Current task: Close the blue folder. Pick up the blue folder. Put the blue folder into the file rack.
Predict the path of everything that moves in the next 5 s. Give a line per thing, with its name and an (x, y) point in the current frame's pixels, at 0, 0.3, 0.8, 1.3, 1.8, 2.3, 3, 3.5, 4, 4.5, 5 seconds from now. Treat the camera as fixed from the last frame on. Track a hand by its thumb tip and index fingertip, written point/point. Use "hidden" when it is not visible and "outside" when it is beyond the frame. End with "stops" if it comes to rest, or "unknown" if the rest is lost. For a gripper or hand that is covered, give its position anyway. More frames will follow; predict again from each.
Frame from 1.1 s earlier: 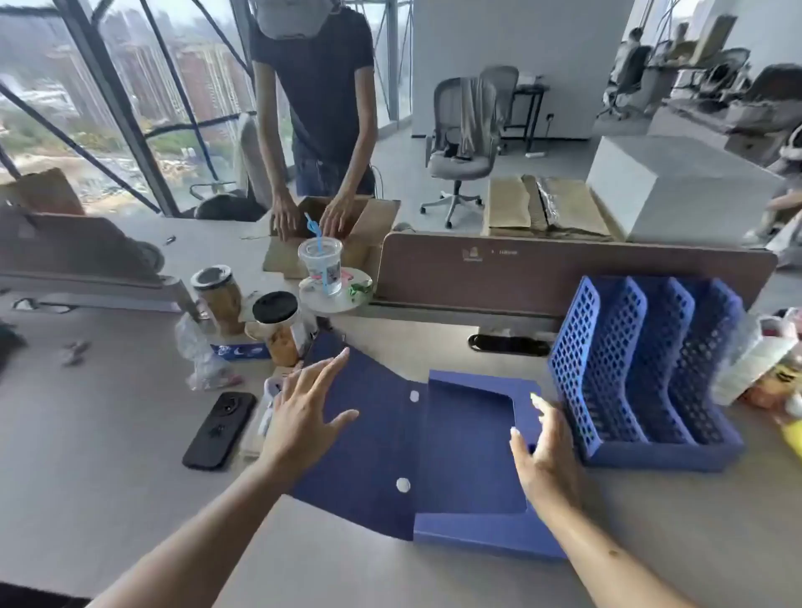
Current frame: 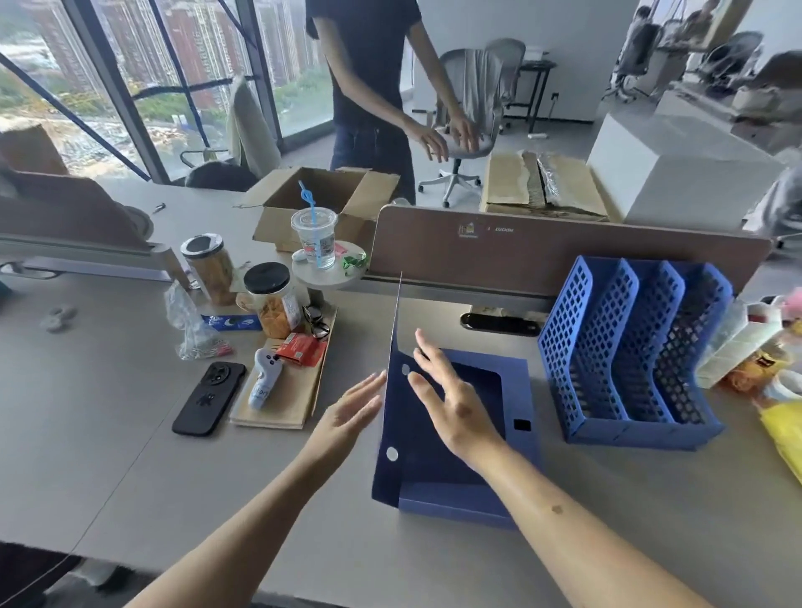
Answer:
blue box folder: (449, 432) (455, 424) (468, 416) (471, 429) (473, 434) (476, 437) (546, 333) (713, 372) (696, 316) (661, 292) (630, 314)
left hand: (384, 396)/(390, 371) (425, 404)/(424, 375) (454, 435)/(408, 379) (471, 456)/(425, 398) (478, 464)/(432, 399) (478, 467)/(436, 400) (529, 396)/(475, 308) (675, 353)/(592, 297) (736, 239)/(655, 244) (691, 306)/(649, 230) (647, 345)/(627, 263)
right hand: (410, 372)/(418, 329) (412, 397)/(431, 343) (515, 446)/(526, 389) (520, 479)/(538, 434) (525, 487)/(542, 443) (533, 471)/(538, 434) (624, 330)/(633, 317) (742, 344)/outside (716, 330)/(784, 324) (646, 352)/(685, 343) (608, 386)/(635, 378)

